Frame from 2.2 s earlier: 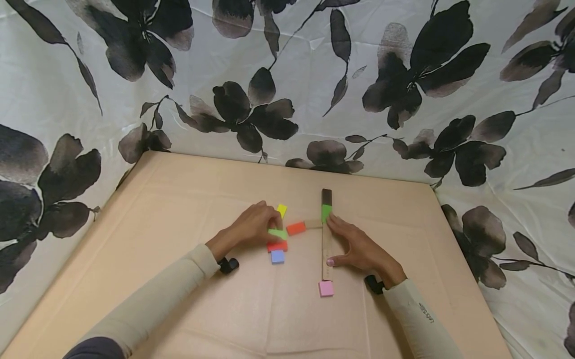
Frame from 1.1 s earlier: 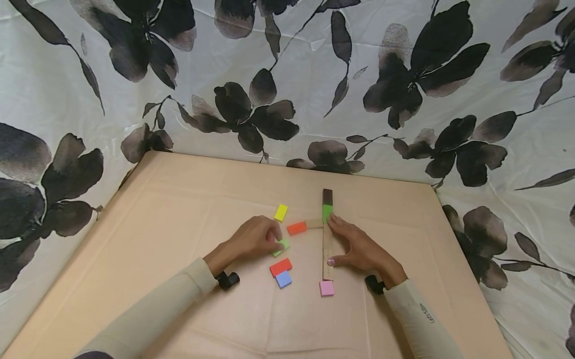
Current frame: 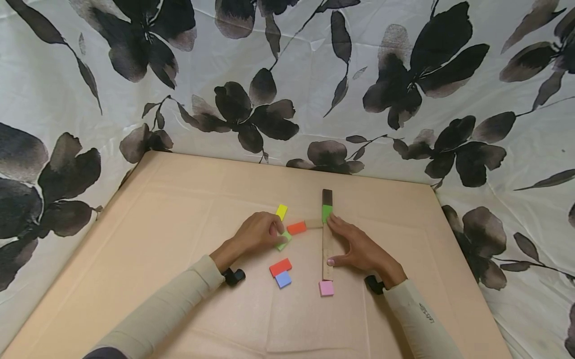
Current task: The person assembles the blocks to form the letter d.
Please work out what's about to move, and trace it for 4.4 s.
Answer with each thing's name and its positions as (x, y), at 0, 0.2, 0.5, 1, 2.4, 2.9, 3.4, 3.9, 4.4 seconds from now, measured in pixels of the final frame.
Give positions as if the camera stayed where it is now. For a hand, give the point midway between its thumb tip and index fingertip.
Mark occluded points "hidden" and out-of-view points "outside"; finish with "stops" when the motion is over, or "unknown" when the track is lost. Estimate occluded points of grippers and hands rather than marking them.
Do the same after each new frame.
yellow block: (281, 211) (281, 211) (281, 211) (282, 212) (269, 256) (280, 270) stops
red block: (280, 267) (280, 267) (280, 267) (280, 267) (280, 267) (288, 275) (294, 276) stops
blue square block: (283, 280) (283, 280) (283, 280) (283, 280) (283, 280) (297, 287) (304, 289) stops
left hand: (281, 238) (281, 238) (279, 224) (281, 210) (265, 253) (275, 267) (280, 242) stops

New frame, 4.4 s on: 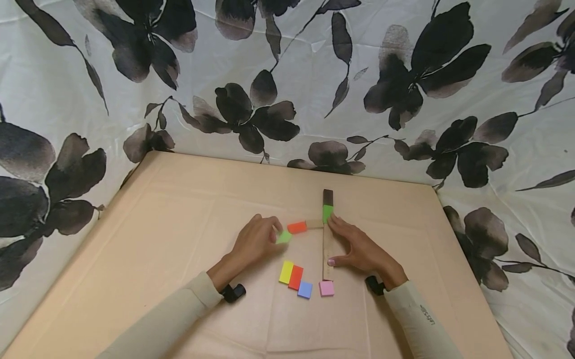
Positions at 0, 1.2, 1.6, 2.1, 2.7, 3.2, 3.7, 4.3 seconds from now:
yellow block: (286, 272) (285, 261) stops
left hand: (281, 242) (284, 265) (287, 265) (287, 265) (298, 278) (298, 279) (303, 277) (301, 273)

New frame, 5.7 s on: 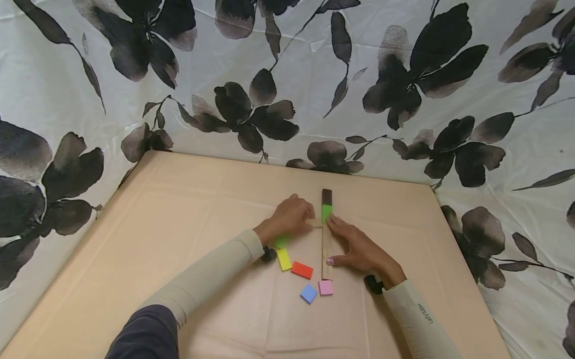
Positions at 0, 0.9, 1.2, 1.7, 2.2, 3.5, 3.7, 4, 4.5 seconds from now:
left hand: (310, 224) (297, 226) (296, 226) (293, 226) (284, 235) (282, 237) (282, 251) (282, 262) (282, 259)

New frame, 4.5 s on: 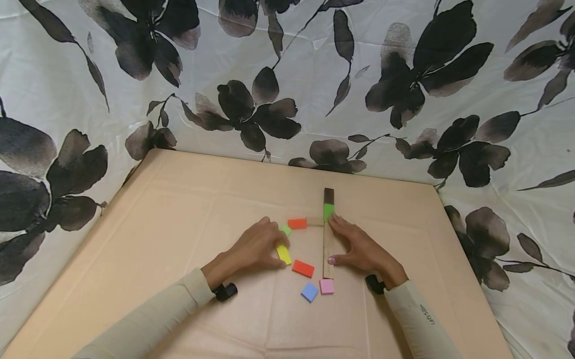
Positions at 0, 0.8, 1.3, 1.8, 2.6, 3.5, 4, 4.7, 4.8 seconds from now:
blue square block: (310, 292) (310, 292) (310, 292) (310, 292) (310, 292) (312, 306) (309, 301) stops
pink square block: (327, 286) (327, 286) (327, 286) (327, 286) (327, 286) (328, 288) (318, 285) (316, 275) (316, 275)
left hand: (284, 258) (291, 261) (296, 269) (293, 267) (308, 279) (328, 292) (318, 288) (317, 277) (318, 277)

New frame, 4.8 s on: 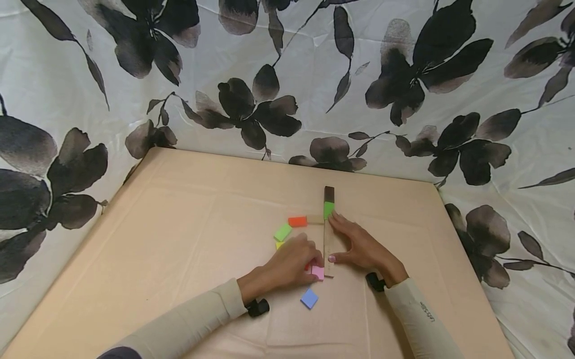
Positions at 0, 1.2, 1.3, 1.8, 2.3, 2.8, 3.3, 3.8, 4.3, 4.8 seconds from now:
left hand: (319, 274) (309, 266) (308, 266) (289, 259) (286, 258) (286, 254) (283, 243) (281, 230) (281, 231) (289, 222)

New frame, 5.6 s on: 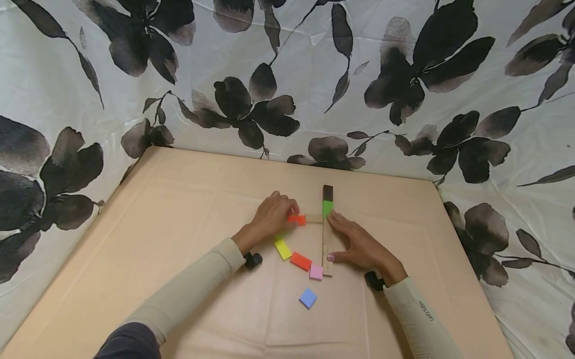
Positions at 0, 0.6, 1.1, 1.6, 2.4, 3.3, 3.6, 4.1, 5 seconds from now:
blue square block: (307, 298) (307, 298) (307, 298) (307, 298) (326, 301) (332, 286) (331, 285) (331, 284) hidden
left hand: (295, 218) (309, 217) (310, 216) (308, 282) (324, 304) (331, 288) stops

